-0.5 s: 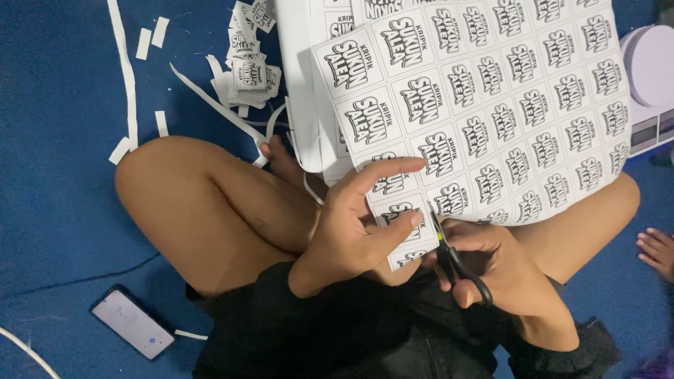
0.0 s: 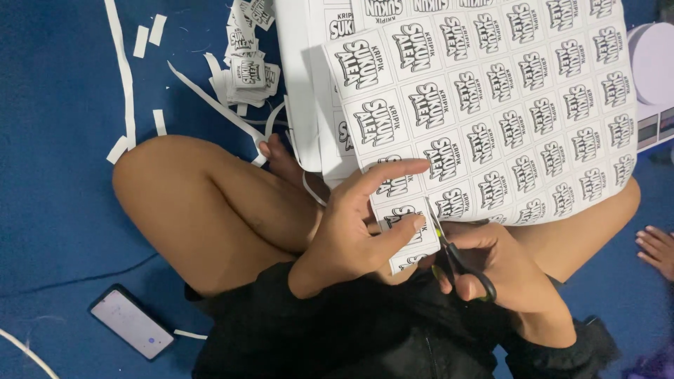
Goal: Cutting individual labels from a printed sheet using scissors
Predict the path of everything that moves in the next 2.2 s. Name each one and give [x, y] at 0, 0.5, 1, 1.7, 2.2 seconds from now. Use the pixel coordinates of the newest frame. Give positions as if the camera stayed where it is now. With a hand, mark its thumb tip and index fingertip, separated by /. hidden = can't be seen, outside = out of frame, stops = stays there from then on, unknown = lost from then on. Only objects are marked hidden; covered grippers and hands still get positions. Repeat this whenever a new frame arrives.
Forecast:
printed label sheet: [488, 116] [489, 117] [487, 119] [493, 117] [501, 134]
black-handled scissors: [451, 253] [448, 254] [443, 252] [446, 238] [448, 255]
left hand: [416, 214]/[426, 167] [419, 215]/[425, 165] [420, 214]/[425, 158] [422, 221]/[427, 161] [420, 199]/[424, 158]
right hand: [468, 289]/[430, 274] [456, 294]/[435, 282] [451, 291]/[435, 283] [446, 271]/[414, 251] [446, 284]/[423, 269]

